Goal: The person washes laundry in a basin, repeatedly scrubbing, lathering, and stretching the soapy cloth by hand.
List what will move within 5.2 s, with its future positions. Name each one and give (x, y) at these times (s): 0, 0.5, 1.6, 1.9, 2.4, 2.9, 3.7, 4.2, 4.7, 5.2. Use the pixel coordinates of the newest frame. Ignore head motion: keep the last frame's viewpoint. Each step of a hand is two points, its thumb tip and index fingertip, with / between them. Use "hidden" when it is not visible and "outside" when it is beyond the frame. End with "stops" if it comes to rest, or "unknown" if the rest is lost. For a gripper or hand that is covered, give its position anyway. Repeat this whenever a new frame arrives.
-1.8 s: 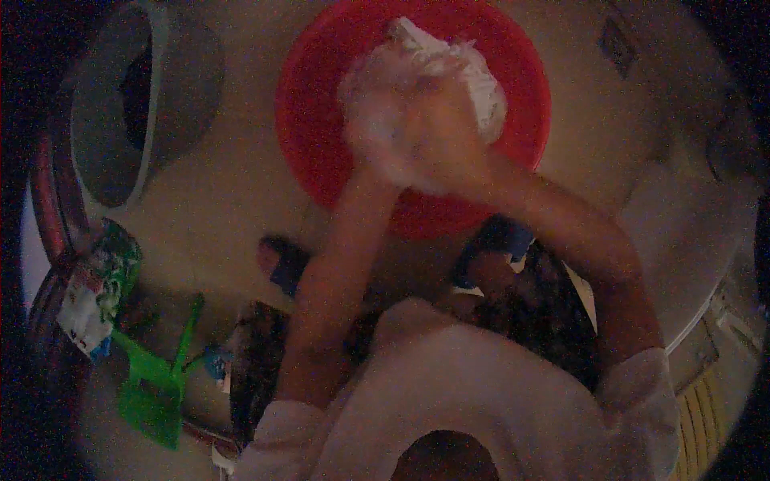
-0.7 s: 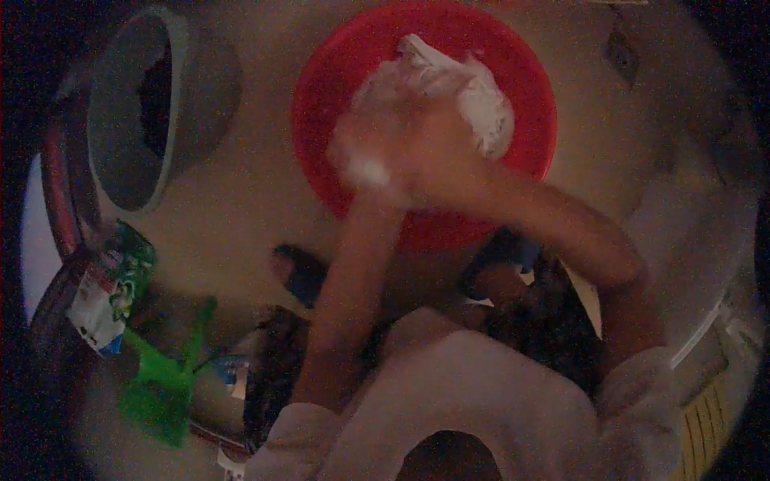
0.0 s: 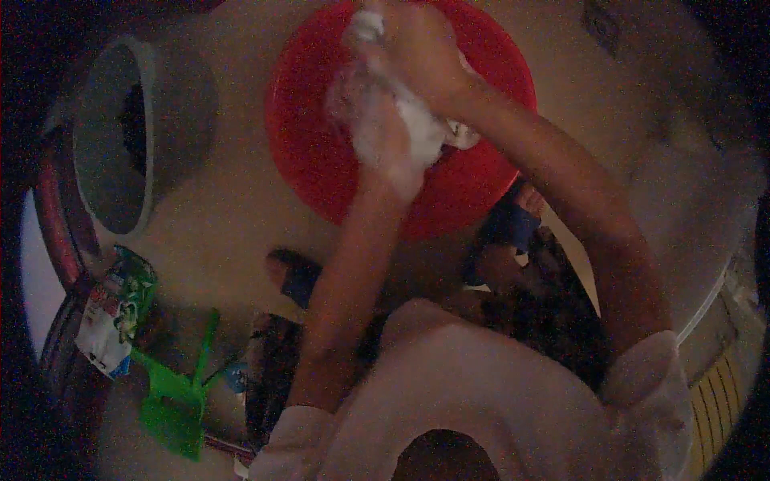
soapy white cloth: (403, 102) (373, 80) (330, 157) (318, 162) (309, 63) (390, 19) (402, 38) (393, 47) (346, 61) (379, 57)
left hand: (402, 101)/(392, 80) (295, 90)/(329, 79) (326, 148)/(321, 120) (319, 171)/(290, 143) (264, 65)/(235, 42) (295, 46)/(313, 20) (442, 43)/(410, 14) (347, 38)/(348, 33) (292, 77)/(256, 57) (373, 48)/(389, 36)
right hand: (344, 62)/(345, 54) outside (290, 97)/(304, 80) (368, 153)/(368, 137) (407, 30)/(414, 34) outside (383, 22)/(383, 12) (417, 9)/(401, 8) (453, 59)/(441, 49) (375, 56)/(370, 30)

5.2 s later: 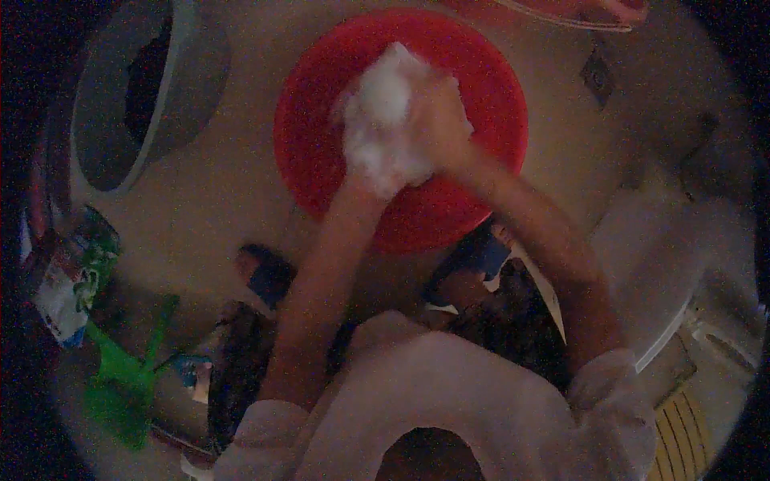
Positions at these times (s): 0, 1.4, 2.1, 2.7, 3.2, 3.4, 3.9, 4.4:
soapy white cloth: (391, 108) (340, 151) (281, 157) (336, 172) (330, 186) (345, 169) (326, 165) (355, 172)
left hand: (387, 94)/(409, 81) (248, 124)/(278, 106) (242, 157)/(251, 143) (352, 192)/(341, 142) (297, 202)/(285, 160) (321, 201)/(320, 175) (322, 170)/(330, 148) (358, 183)/(350, 152)
right hand: (389, 111)/(393, 73) (442, 107)/(425, 98) (410, 68)/(420, 43) (313, 146)/(311, 137) (365, 130)/(362, 126) (349, 112)/(348, 108) (316, 177)/(308, 158) (320, 158)/(321, 151)

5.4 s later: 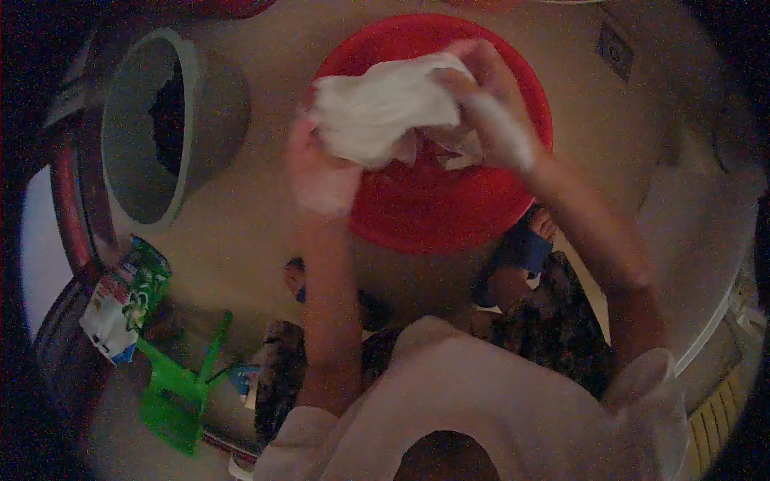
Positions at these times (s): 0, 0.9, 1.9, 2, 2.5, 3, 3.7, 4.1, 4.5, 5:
soapy white cloth: (387, 106) (407, 106) (380, 99) (374, 102) (382, 143) (392, 105) (390, 110) (387, 106) (396, 107) (420, 91)
left hand: (345, 125)/(330, 94) (382, 112)/(373, 87) (322, 92)/(343, 74) (322, 92)/(345, 66) (407, 127)/(399, 89) (369, 108)/(344, 83) (418, 139)/(391, 93) (381, 125)/(350, 76) (316, 93)/(337, 62) (425, 111)/(399, 77)
right hand: (436, 84)/(433, 63) (407, 146)/(406, 122) (384, 132)/(387, 92) (375, 143)/(374, 108) (381, 138)/(380, 107) (376, 124)/(384, 96) (381, 114)/(378, 104) (401, 83)/(397, 83) (477, 112)/(439, 102) (426, 65)/(414, 53)

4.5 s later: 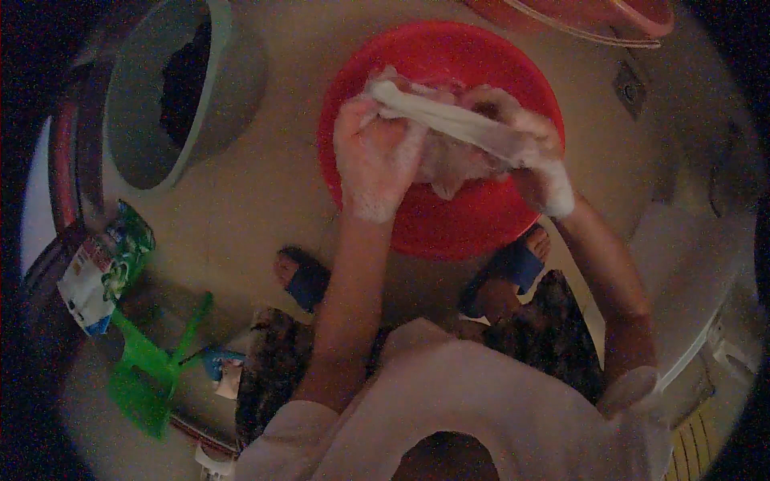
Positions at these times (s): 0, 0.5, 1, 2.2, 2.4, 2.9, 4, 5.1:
soapy white cloth: (443, 124) (458, 110) (419, 106) (433, 87) (412, 113) (429, 106) (468, 124) (422, 175)
left hand: (366, 99)/(385, 73) (457, 126)/(434, 91) (459, 142)/(433, 90) (364, 79)/(381, 69) (357, 130)/(383, 105) (398, 72)/(424, 81) (400, 86)/(418, 79) (418, 151)/(420, 116)
right hand: (514, 140)/(480, 125) (475, 92)/(459, 76) (376, 88)/(378, 74) (468, 60)/(457, 65) (375, 132)/(385, 112) (450, 78)/(457, 62) (510, 84)/(502, 56) (393, 130)/(402, 129)

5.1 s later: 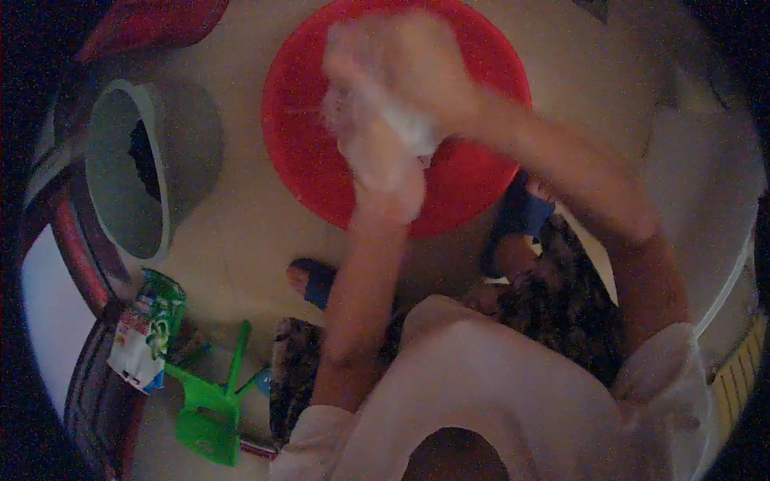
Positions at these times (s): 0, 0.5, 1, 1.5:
soapy white cloth: (403, 114) (388, 80) (385, 83) (373, 48)
left hand: (388, 92)/(381, 69) (366, 86)/(340, 68) (369, 65)/(364, 46) (309, 30)/(362, 17)
right hand: (362, 87)/(370, 85) (331, 67)/(335, 66) (338, 83)/(342, 75) outside

